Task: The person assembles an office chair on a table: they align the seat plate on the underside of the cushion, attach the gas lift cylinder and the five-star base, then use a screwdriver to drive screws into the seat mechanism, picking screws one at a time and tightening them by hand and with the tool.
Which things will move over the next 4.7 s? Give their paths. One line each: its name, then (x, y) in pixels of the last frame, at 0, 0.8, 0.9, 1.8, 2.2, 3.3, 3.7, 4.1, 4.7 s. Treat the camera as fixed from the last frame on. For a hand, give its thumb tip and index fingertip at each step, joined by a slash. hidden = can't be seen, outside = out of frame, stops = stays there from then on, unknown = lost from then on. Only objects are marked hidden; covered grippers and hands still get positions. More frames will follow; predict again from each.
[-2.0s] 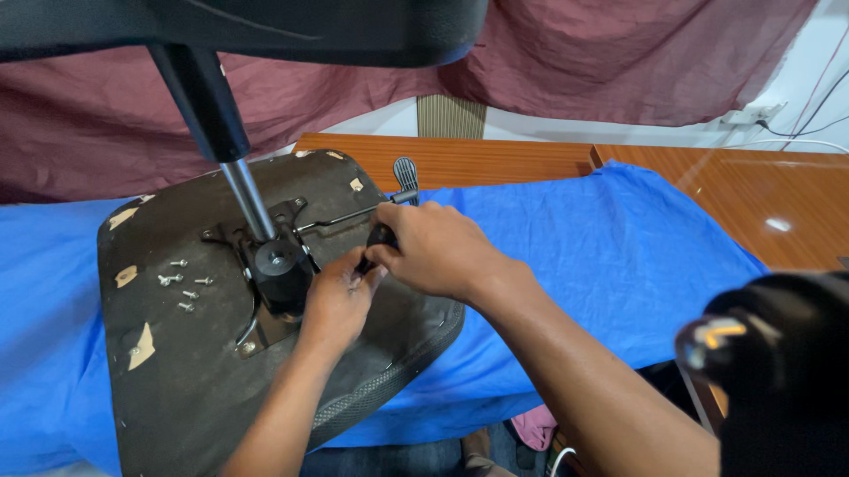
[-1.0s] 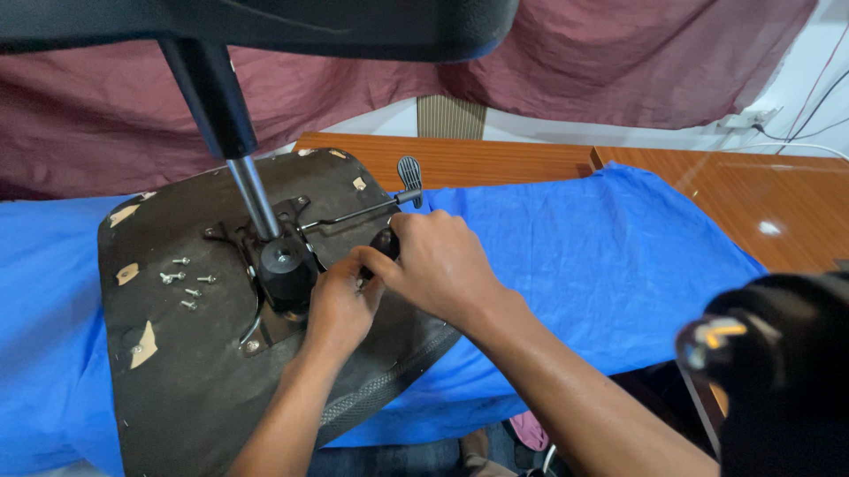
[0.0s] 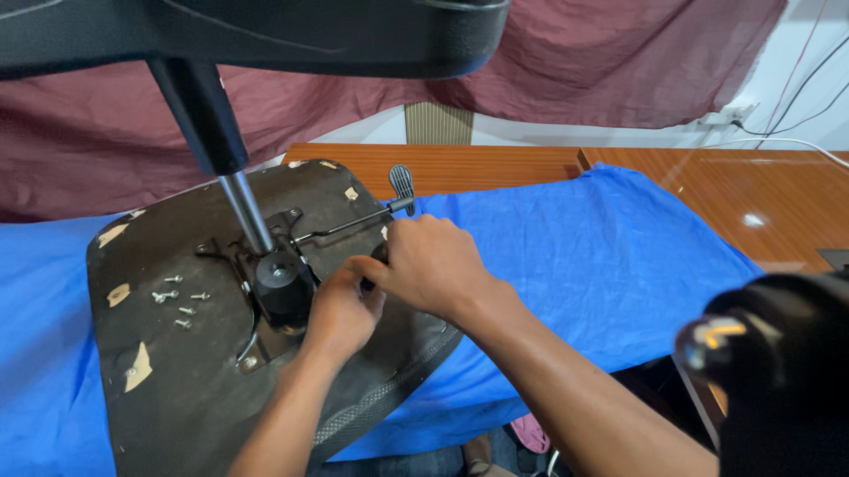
right hand: (351, 262)/(408, 261) (368, 263)/(415, 262) (373, 253)/(426, 264) (369, 260)/(408, 260) (378, 270)/(408, 249) (363, 269)/(396, 255) (355, 272)/(387, 259) (349, 280)/(393, 259) (367, 276)/(388, 253)

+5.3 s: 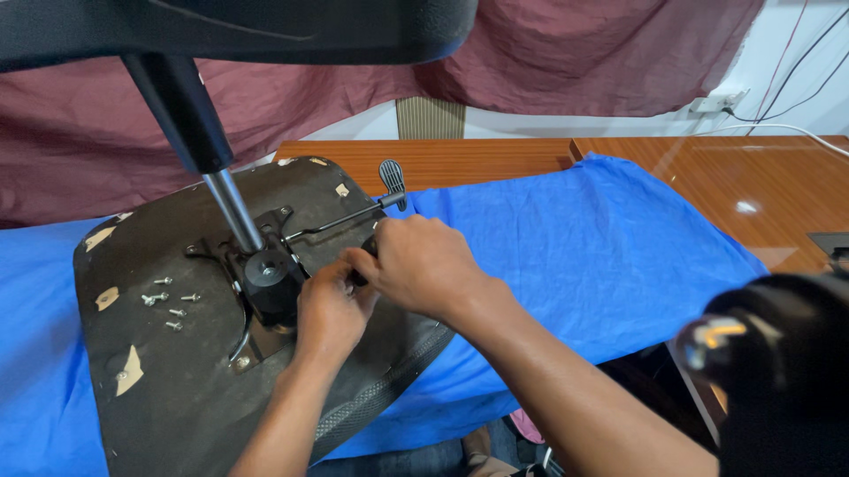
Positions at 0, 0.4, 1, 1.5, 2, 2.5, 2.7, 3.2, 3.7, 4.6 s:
black-handled screwdriver: (363, 261) (365, 263) (364, 261) (360, 267) (365, 266) (363, 264) (367, 261) (358, 262) (348, 263) (394, 258)
left hand: (378, 280)/(363, 274) (373, 286)/(375, 279) (371, 284)/(371, 270) (373, 284)/(362, 279) (377, 286)/(363, 279) (377, 283)/(362, 281) (373, 284)/(370, 268) (371, 286)/(372, 276) (358, 290)/(354, 282) (247, 342)/(256, 338)
right hand: (346, 257)/(394, 258) (349, 266)/(391, 260) (354, 264)/(391, 257) (344, 260)/(390, 261) (349, 263)/(397, 262) (348, 261)/(398, 265) (350, 271)/(385, 252) (344, 270)/(382, 251) (335, 275)/(375, 263) (381, 231)/(416, 229)

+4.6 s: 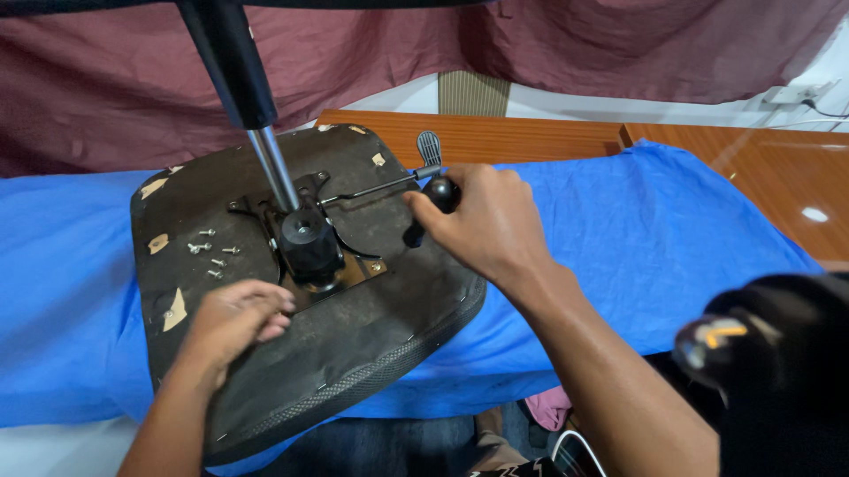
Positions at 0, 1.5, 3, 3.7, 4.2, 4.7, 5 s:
black-handled screwdriver: (421, 225) (406, 228) (353, 147) (255, 167) (247, 161) (218, 169) (219, 168)
small silver screw: (215, 273) (215, 273) hidden (215, 212) (215, 196) (204, 194) (207, 199)
left hand: (279, 298)/(287, 296) (232, 291)/(216, 275) (249, 238)/(249, 236) (240, 228)/(236, 224) (245, 216)/(243, 215) (236, 216)/(237, 211) (236, 220)/(240, 216)
right hand: (411, 198)/(445, 200) (401, 206)/(424, 201) (368, 120)/(385, 134) (268, 165)/(273, 136) (252, 158)/(261, 136) (219, 168)/(227, 142) (222, 168)/(232, 143)

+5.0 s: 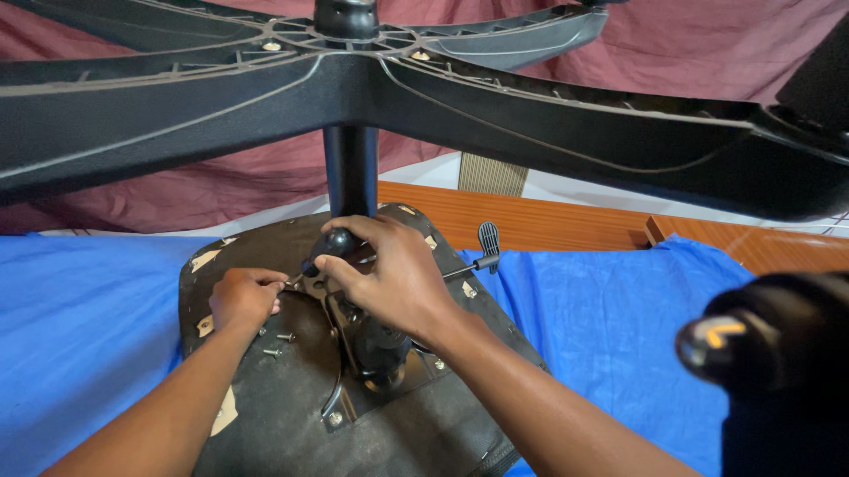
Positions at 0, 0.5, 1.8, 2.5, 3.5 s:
black-handled screwdriver: (316, 262) (326, 265) (348, 277) (355, 277) (267, 228)
left hand: (279, 285)/(284, 280) (286, 279)/(289, 267) (292, 281)/(284, 282) (288, 278)/(283, 281) (284, 265)/(289, 262)
right hand: (322, 264)/(328, 236) (333, 265)/(339, 239) (351, 272)/(368, 259) (357, 270)/(378, 260) (269, 231)/(270, 195)

